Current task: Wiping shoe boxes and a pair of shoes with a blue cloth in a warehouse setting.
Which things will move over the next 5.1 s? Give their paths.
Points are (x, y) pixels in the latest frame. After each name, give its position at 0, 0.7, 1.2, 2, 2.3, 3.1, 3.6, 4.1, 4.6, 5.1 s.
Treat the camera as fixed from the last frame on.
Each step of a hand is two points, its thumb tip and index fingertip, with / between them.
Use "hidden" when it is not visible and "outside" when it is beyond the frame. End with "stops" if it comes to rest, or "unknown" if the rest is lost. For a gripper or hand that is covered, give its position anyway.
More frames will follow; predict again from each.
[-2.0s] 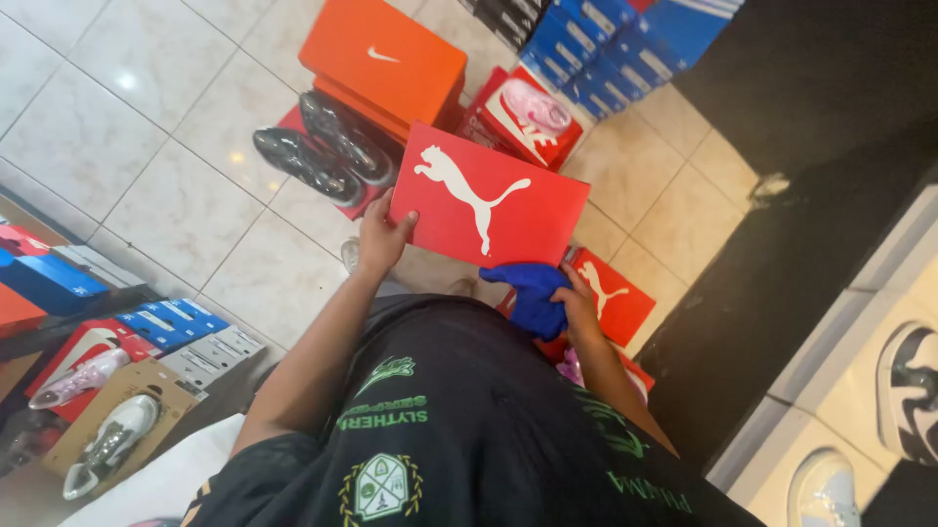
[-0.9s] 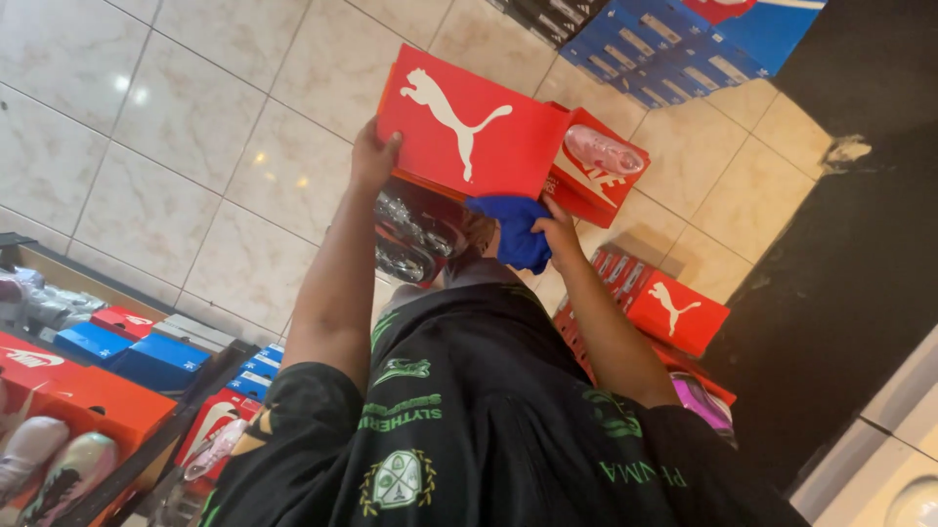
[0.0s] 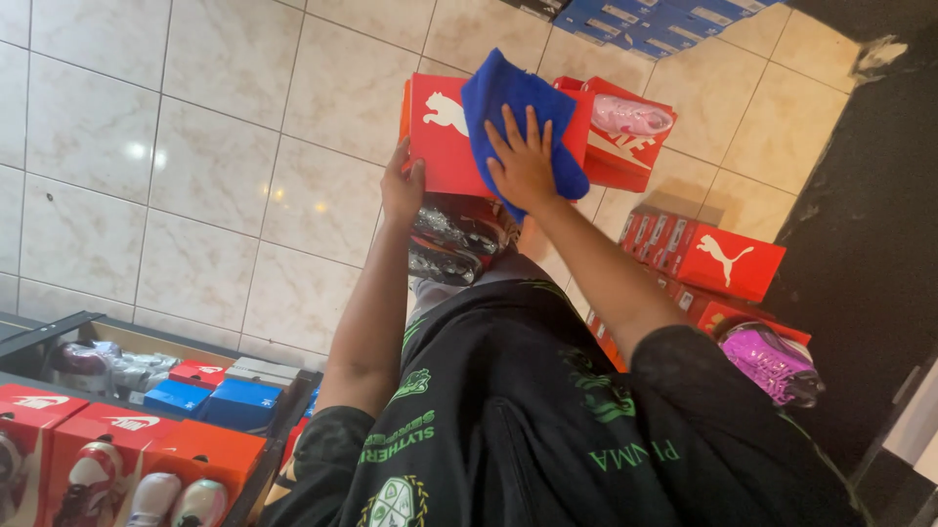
red Puma shoe box: (495, 139) (501, 142) (492, 139) (498, 143) (499, 150) (492, 151) (497, 161) (486, 157) (486, 165) (486, 171)
blue cloth: (520, 124) (493, 128) (550, 123) (507, 125) (468, 131) (541, 131) (436, 126) (506, 121) (564, 126) (460, 117)
left hand: (422, 161)/(408, 135) (419, 163)/(412, 144) (419, 160)/(408, 138) (417, 162)/(410, 148) (413, 171)/(407, 152) (419, 172)/(409, 155) (407, 182)/(402, 158) (404, 176)/(380, 158) (407, 185)/(370, 167) (406, 184)/(378, 170)
right hand: (489, 158)/(486, 122) (458, 158)/(456, 112) (525, 146)/(535, 106) (469, 142)/(477, 99) (444, 156)/(435, 119) (509, 155)/(516, 115) (402, 106)/(409, 75) (474, 102)/(480, 90) (536, 124)/(536, 117) (442, 124)/(433, 104)

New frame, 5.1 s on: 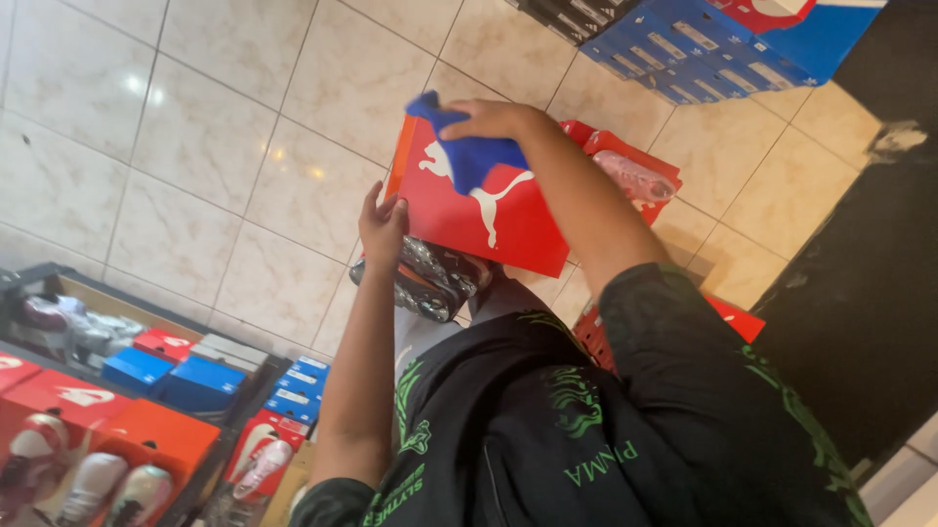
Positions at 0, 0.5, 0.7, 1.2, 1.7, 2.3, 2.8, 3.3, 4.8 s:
red Puma shoe box: (490, 196) (486, 193) (484, 196) (495, 183) (511, 182) (486, 184) stops
blue cloth: (466, 145) (517, 157) (433, 143) (523, 170) (535, 189) (519, 212) (535, 214) (557, 232) (568, 241)
left hand: (404, 200)/(378, 180) (400, 197)/(369, 181) (398, 196)/(374, 181) (405, 188)/(388, 170) (400, 188)/(404, 178) (427, 163)/(411, 129) stops
right hand: (444, 153)/(440, 125) (483, 142)/(485, 126) (411, 126)/(411, 102) (492, 191)/(494, 148) (496, 205)/(510, 166) (480, 228)/(498, 190) (494, 229)/(519, 193) (562, 209)/(588, 195) (555, 242)/(587, 228)

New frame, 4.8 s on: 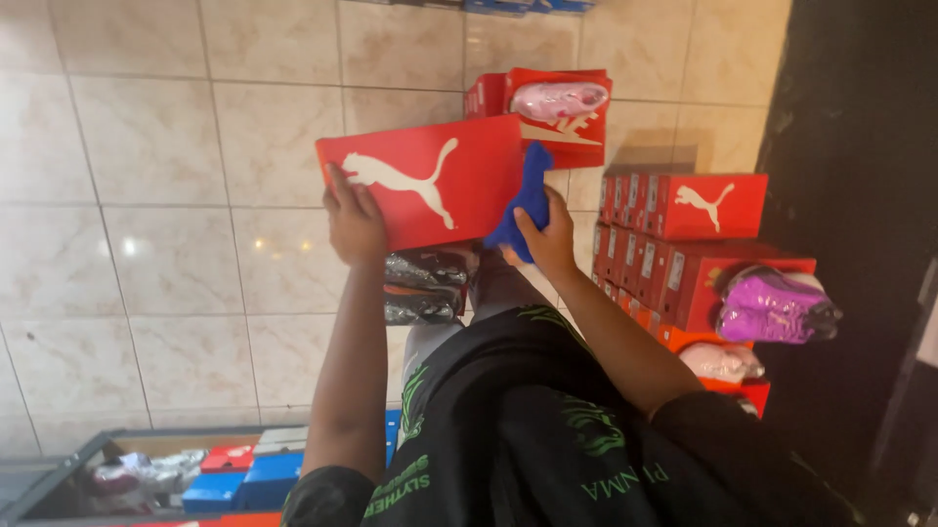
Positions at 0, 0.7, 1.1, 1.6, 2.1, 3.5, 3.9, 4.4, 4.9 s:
red Puma shoe box: (424, 183) (437, 179) (439, 174) (440, 179) (443, 178) (431, 191) stops
blue cloth: (525, 202) (351, 165) (356, 210) (345, 166) (353, 171) (447, 254) (356, 196) (403, 224) (469, 260)
left hand: (359, 187)/(328, 164) (404, 175)/(361, 141) (359, 201)/(354, 185) (342, 147)/(340, 136) (356, 144)/(344, 144) (450, 248)/(416, 242) (348, 180)/(326, 182) (398, 206)/(376, 209) (458, 249)/(441, 252)
right hand: (513, 209)/(537, 182) (434, 181)/(441, 132) (431, 184)/(443, 131) (428, 184)/(441, 132) (429, 188)/(441, 137) (442, 171)/(458, 144) stops

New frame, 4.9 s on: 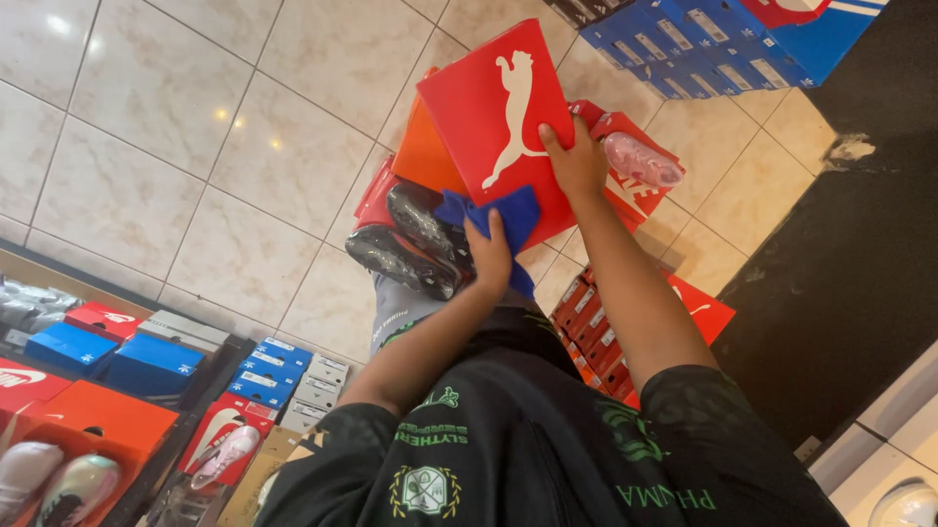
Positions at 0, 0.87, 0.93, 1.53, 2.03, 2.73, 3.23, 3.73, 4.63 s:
red Puma shoe box: (507, 138) (508, 135) (508, 132) (508, 140) (547, 116) (550, 129) (555, 130) (542, 137) (536, 172)
blue cloth: (494, 227) (463, 173) (448, 136) (487, 229) (606, 111) (649, 129) (601, 39) (590, 30) (635, 150)
left hand: (494, 210)/(470, 205) (480, 148)/(447, 146) (465, 112)/(431, 112) (477, 218)/(471, 207) (604, 168)/(607, 112) (644, 181)/(669, 160) (624, 98)/(638, 51) (606, 84)/(625, 36) (631, 191)/(661, 162)
right hand: (535, 126)/(557, 119) (535, 122)/(556, 119) (535, 121)/(556, 118) (543, 127)/(560, 113) (693, 215)/(658, 172) (663, 181)/(665, 153) (669, 179)/(665, 153) (667, 180)/(655, 155) (672, 169)/(659, 159)

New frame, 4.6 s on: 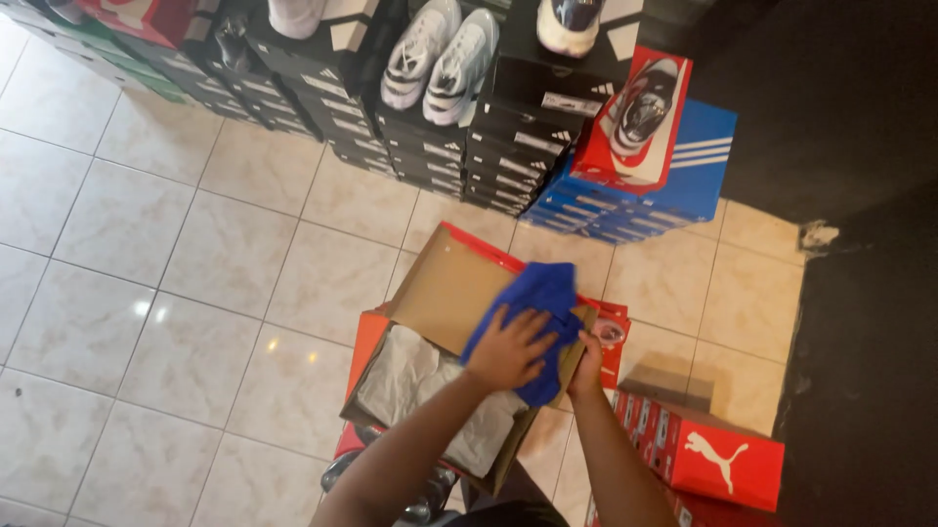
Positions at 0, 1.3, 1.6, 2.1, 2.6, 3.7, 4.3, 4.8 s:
red Puma shoe box: (465, 359) (458, 361) (447, 363) (421, 359) (418, 366) (464, 379) (683, 492) (819, 496)
blue cloth: (528, 326) (439, 272) (520, 330) (433, 293) (290, 483) (370, 417) (545, 511) (679, 507)
left hand: (539, 360)/(552, 331) (462, 299)/(457, 270) (533, 366)/(544, 336) (437, 324)/(446, 303) (297, 444)/(322, 444) (397, 376)/(395, 352) (594, 480)/(582, 468) (713, 470)/(692, 478)
right hand: (579, 325)/(568, 317) (568, 321)/(558, 315) (554, 322)/(546, 311) (529, 327)/(526, 311) (495, 425)/(497, 372) (508, 421)/(526, 407) outside/(732, 518) outside

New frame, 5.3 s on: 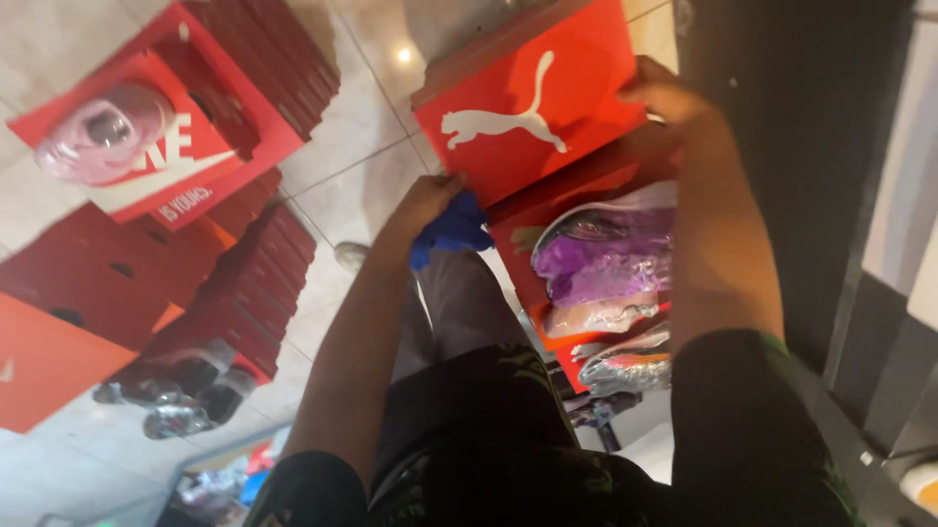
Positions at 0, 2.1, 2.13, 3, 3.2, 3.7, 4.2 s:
red Puma shoe box: (528, 100) (341, 206) stops
blue cloth: (451, 227) (225, 364) (196, 382) (172, 364) (170, 348) (193, 336) outside
black plastic-wrapped shoe: (164, 376) (164, 376) (164, 376) (153, 325) (147, 322) (141, 317) (75, 423)
left hand: (462, 173)/(463, 188) (88, 408)/(166, 347) (71, 420)/(141, 356) (34, 415)/(47, 401) (19, 414)/(38, 395) outside outside
right hand: (620, 96)/(613, 63) (247, 374)/(282, 308) (217, 404)/(249, 335) (159, 375)/(167, 344) (152, 350)/(170, 338) (186, 335)/(178, 319) outside

